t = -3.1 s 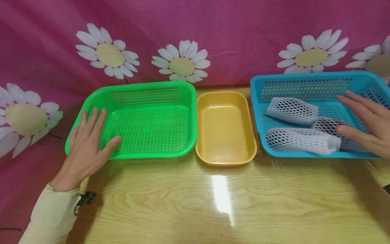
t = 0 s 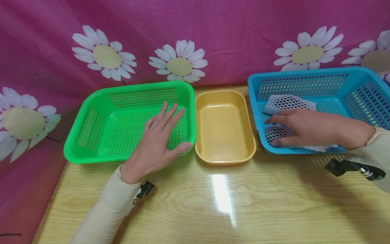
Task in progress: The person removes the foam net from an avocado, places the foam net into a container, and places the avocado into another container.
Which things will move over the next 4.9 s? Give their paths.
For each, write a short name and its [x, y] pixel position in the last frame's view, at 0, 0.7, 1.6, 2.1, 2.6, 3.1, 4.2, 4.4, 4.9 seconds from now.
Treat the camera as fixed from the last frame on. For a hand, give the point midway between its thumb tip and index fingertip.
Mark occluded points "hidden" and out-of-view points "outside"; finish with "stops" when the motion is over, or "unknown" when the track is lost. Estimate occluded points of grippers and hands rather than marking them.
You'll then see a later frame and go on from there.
left hand: [191, 126] [216, 133] [244, 141] [248, 141] [246, 142] [243, 143] [243, 147] stops

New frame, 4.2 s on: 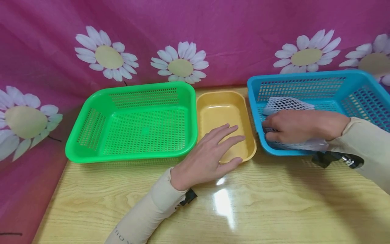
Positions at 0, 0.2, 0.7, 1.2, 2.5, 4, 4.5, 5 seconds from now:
white foam net sleeve: [297, 144] [298, 143] [300, 144] [297, 150] [267, 189] [238, 188] stops
left hand: [243, 148] [242, 148] [242, 149] [245, 155] [230, 169] [219, 191] [217, 190] [220, 185]
right hand: [263, 135] [263, 136] [263, 134] [258, 134] [232, 175] [218, 185] [220, 184] [221, 183]

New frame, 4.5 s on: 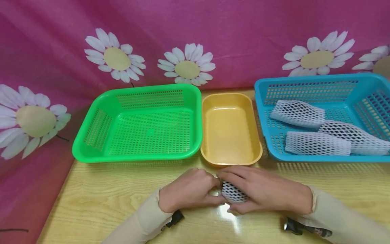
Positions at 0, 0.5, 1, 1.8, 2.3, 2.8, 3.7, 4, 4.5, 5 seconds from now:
dark green avocado: [235, 191] [236, 190] [236, 189] [236, 186] [235, 186] [234, 186] [231, 185] [227, 185] [224, 185] [224, 186]
left hand: [222, 194] [224, 189] [226, 177] [231, 180] [234, 183] [238, 183] [235, 184] stops
right hand: [224, 189] [226, 187] [229, 187] [229, 187] [231, 187] [231, 186] stops

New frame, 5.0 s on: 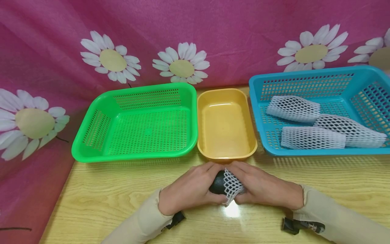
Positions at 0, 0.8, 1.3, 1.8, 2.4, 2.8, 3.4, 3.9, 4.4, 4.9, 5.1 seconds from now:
dark green avocado: [221, 182] [218, 183] [216, 184] [214, 184] [211, 182] [209, 178] [207, 174] [203, 165] [194, 156] [192, 155] [191, 155]
left hand: [228, 180] [226, 178] [224, 179] [223, 180] [218, 179] [215, 176] [212, 171] [209, 162] [201, 154] [198, 153] [197, 151]

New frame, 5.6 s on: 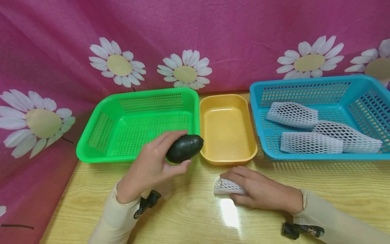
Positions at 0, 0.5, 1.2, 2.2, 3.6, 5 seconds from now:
dark green avocado: [185, 148] [171, 135] [166, 129] [155, 126] [159, 135] [157, 148]
left hand: [192, 146] [181, 133] [174, 128] [162, 124] [164, 135] [160, 133]

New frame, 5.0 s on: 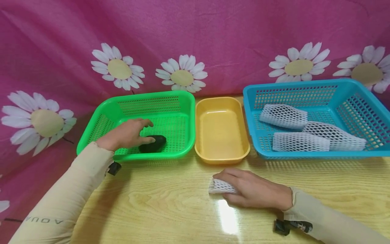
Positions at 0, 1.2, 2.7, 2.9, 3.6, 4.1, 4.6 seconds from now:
white foam net sleeve: [227, 187] [228, 183] [230, 172] [230, 166] [228, 158] [227, 150] [223, 140]
left hand: [158, 134] [153, 131] [214, 155] [221, 160] [219, 156] [214, 148] [203, 139]
right hand: [220, 184] [221, 180] [226, 171] [226, 166] [224, 157] [227, 149] [226, 140]

